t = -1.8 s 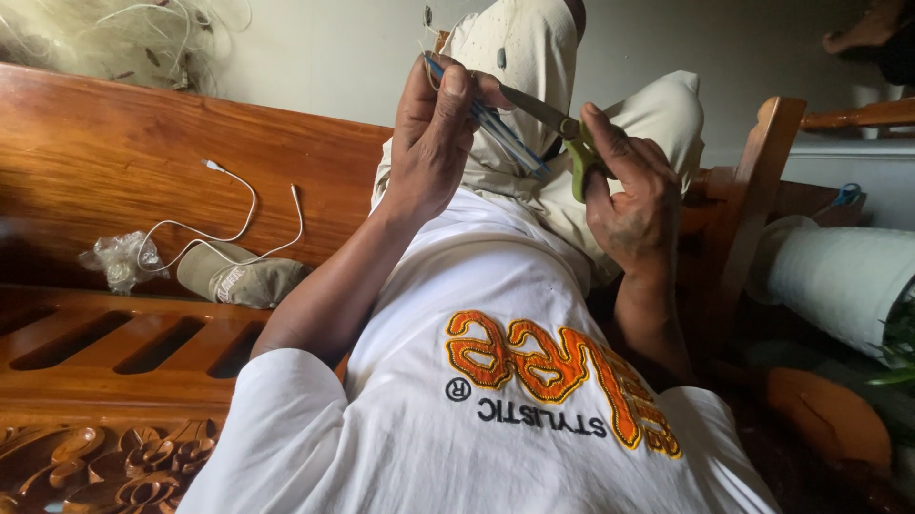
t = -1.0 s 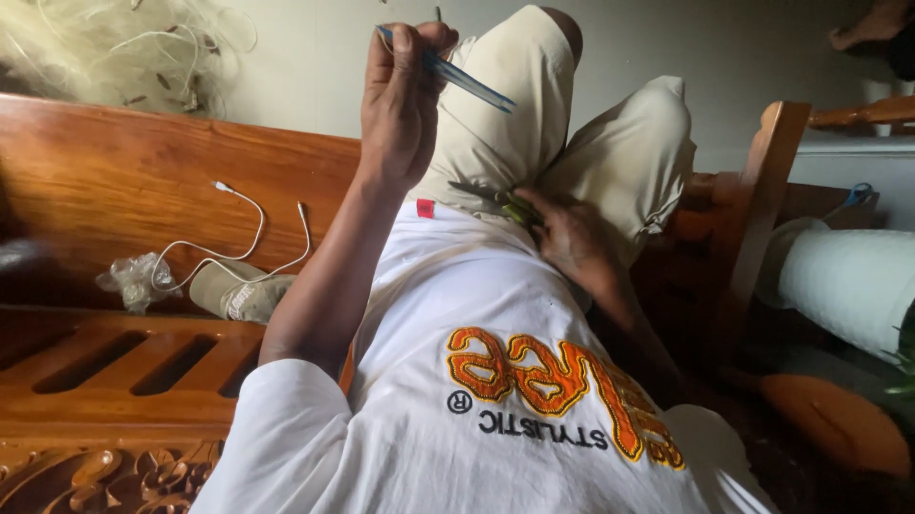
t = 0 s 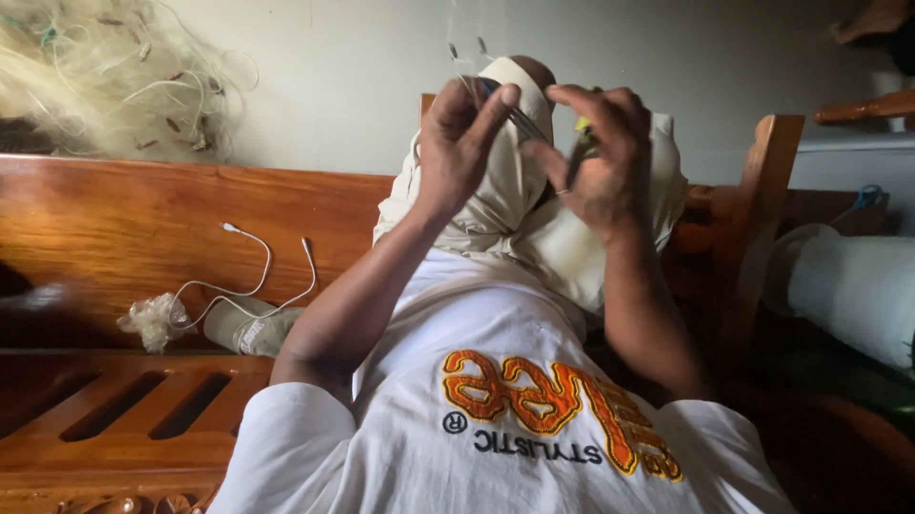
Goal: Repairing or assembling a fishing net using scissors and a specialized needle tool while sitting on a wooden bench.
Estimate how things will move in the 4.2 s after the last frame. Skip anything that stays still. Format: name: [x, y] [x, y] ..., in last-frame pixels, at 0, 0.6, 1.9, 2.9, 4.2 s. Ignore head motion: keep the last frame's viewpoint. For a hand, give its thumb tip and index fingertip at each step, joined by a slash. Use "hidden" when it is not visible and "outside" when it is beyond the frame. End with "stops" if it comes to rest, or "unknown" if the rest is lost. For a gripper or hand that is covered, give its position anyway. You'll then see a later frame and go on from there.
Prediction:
green-handled scissors: [580, 146] [589, 115] outside outside outside
blue netting needle: [512, 113] [565, 86] outside outside outside
fishing net with weighted line: [466, 57] [508, 31] outside outside outside
black garment: hidden hidden [393, 315] [302, 266] hidden
left hand: [512, 96]/[488, 123] [431, 123]/[437, 123] [409, 317]/[409, 296] [238, 235]/[234, 230] unknown
right hand: [524, 144]/[556, 95] [551, 80]/[556, 64] outside outside outside

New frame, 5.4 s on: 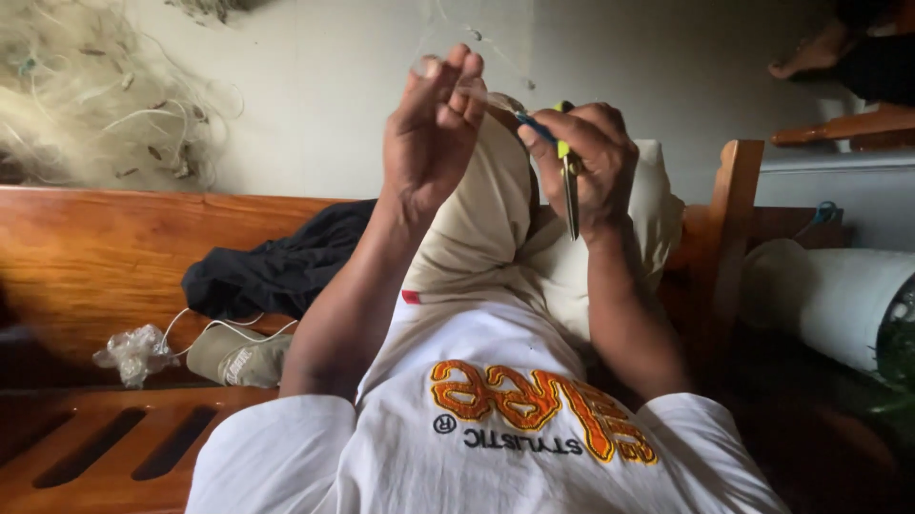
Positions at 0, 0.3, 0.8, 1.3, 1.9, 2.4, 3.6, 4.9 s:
green-handled scissors: [566, 163] [547, 171] [529, 158] [531, 146] [492, 211] [430, 235] [474, 227] [546, 102]
blue netting needle: [540, 130] [527, 142] [508, 125] [509, 120] [482, 192] hidden [452, 243] [452, 243]
fishing net with weighted line: [483, 83] [470, 117] [453, 95] [458, 91] [405, 102] [402, 87] [369, 82] [429, 88]
left hand: [438, 68]/[435, 70] [406, 87]/[409, 95] [388, 83]/[405, 88] [395, 90]/[403, 90] [360, 84]/[377, 84] [361, 62]/[377, 66] [330, 55]/[340, 62] [398, 86]/[413, 86]
right hand: [523, 124]/[530, 115] [510, 139]/[516, 125] [495, 126]/[506, 112] [496, 122]/[505, 108] [473, 197]/[477, 179] [442, 256]/[441, 216] [462, 237]/[470, 209] [527, 102]/[500, 62]

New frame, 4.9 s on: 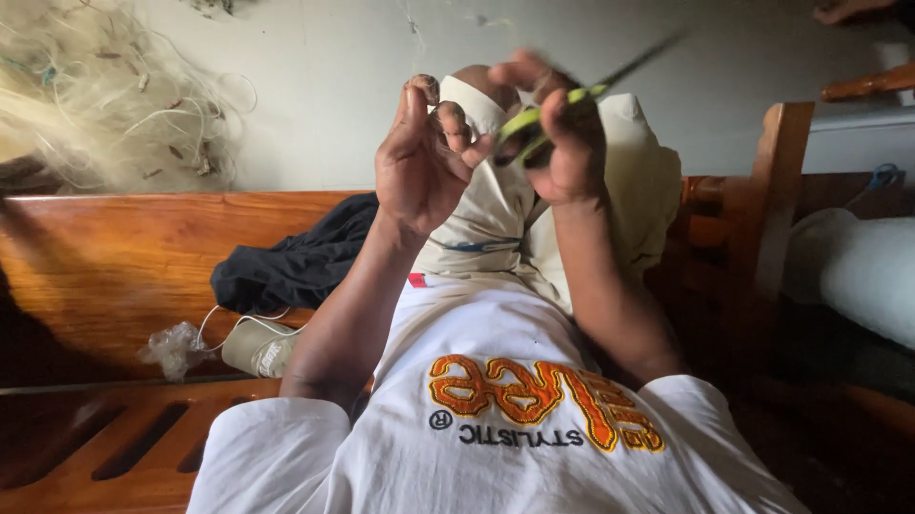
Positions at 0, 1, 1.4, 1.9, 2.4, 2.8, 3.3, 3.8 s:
green-handled scissors: [575, 100] [627, 138] [650, 134] [717, 111] [641, 123] [733, 141] [806, 176] [776, 149]
fishing net with weighted line: [446, 97] [506, 93] [523, 99] [575, 88] [561, 76] [617, 36] [688, 27] [619, 57]
left hand: [414, 98]/[430, 97] [377, 77]/[378, 72] [374, 82]/[388, 60] [503, 114]/[509, 104] [617, 118]/[627, 98] [632, 121]/[648, 97] outside [480, 103]/[476, 98]
right hand: [554, 103]/[521, 61] [593, 107]/[595, 114] [625, 97]/[624, 103] [705, 61]/[704, 64] [590, 110]/[591, 108] [711, 112]/[705, 94] [810, 128]/[789, 124] [786, 102]/[768, 93]

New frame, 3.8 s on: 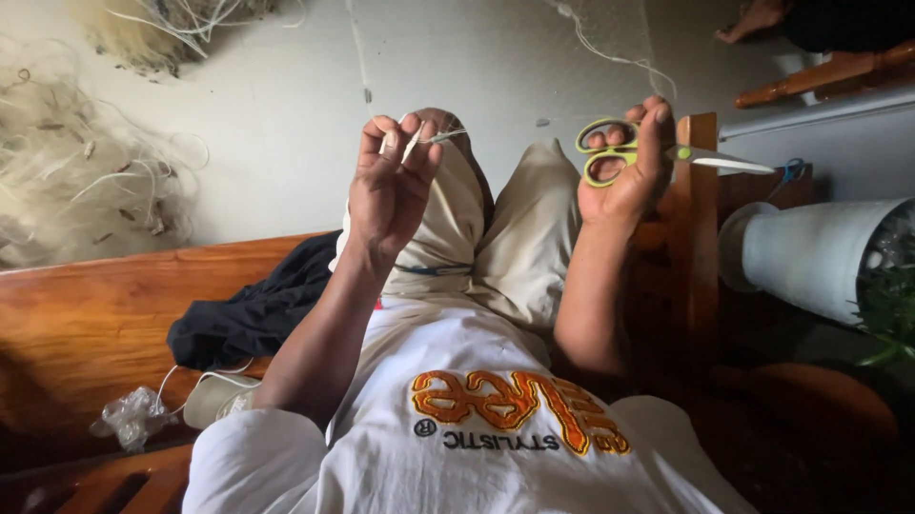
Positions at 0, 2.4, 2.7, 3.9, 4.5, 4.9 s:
green-handled scissors: [666, 153] [775, 221] [755, 191] [617, 172] [545, 189] [551, 177]
fishing net with weighted line: [515, 86] [588, 94] [582, 88] [445, 123] [482, 138] [449, 149]
left hand: [397, 136]/[392, 132] outside/[377, 24] [342, 72]/[368, 59] unknown
right hand: [664, 111]/[651, 106] [789, 186]/[777, 170] [771, 155]/[756, 147] [597, 137]/[586, 137] [511, 169]/[499, 171] [512, 154]/[500, 156]

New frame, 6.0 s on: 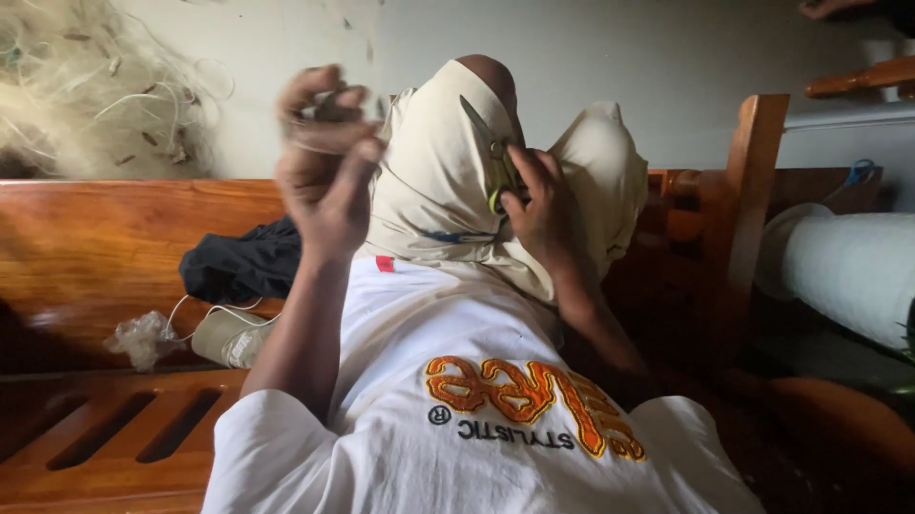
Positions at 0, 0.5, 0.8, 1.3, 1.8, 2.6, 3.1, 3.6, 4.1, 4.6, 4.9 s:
green-handled scissors: [497, 157] [522, 172] [514, 161] [501, 131] [499, 130] [497, 140] [494, 140] [480, 138] [481, 137] [491, 160] [484, 194]
fishing net with weighted line: [357, 97] [364, 108] [367, 111] [333, 110] [356, 107] [367, 124] [340, 134] [328, 125] [330, 123] [345, 102] [341, 86]
left hand: [375, 148]/[364, 126] [367, 138]/[374, 131] [373, 142]/[382, 133] [341, 129]/[350, 129] [343, 130]/[357, 130] [380, 150]/[393, 152] [373, 169]/[377, 167] [356, 166]/[365, 164] [359, 160]/[372, 159] [350, 130]/[356, 129] [331, 109]/[341, 111]
right hand: [508, 197]/[509, 149] [519, 179]/[538, 148] [541, 172]/[527, 133] [548, 154]/[513, 103] [544, 153]/[512, 102] [547, 150]/[509, 111] [530, 155]/[506, 110] [516, 144]/[487, 104] [520, 143]/[487, 107] [522, 181]/[503, 140] [526, 213]/[505, 183]

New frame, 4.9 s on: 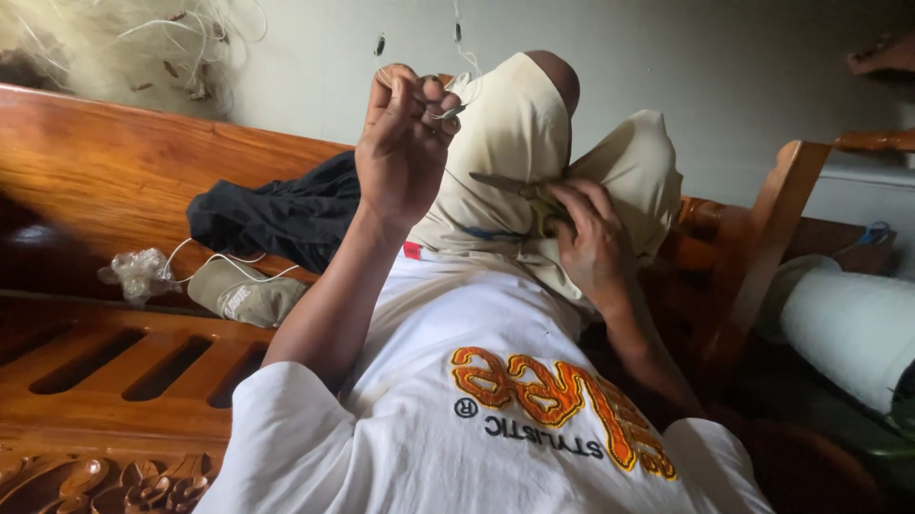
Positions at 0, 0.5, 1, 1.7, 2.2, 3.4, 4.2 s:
blue netting needle: [489, 234] [489, 234] [466, 252] [587, 169] [622, 168] [644, 172] [624, 186]
fishing net with weighted line: [417, 60] [426, 60] [419, 63] [473, 92] [511, 95] [468, 104] [422, 91]
left hand: [402, 83]/[412, 86] [420, 90]/[429, 92] [401, 93]/[412, 98] [473, 147]/[484, 131] [574, 205]/[519, 157] [519, 171]/[479, 150] [477, 133]/[432, 127]
right hand: [565, 220]/[550, 186] [517, 239]/[517, 231] [469, 252]/[477, 248] [615, 141]/[621, 140] [637, 141]/[641, 141] [672, 147]/[683, 151] [653, 157]/[657, 155]

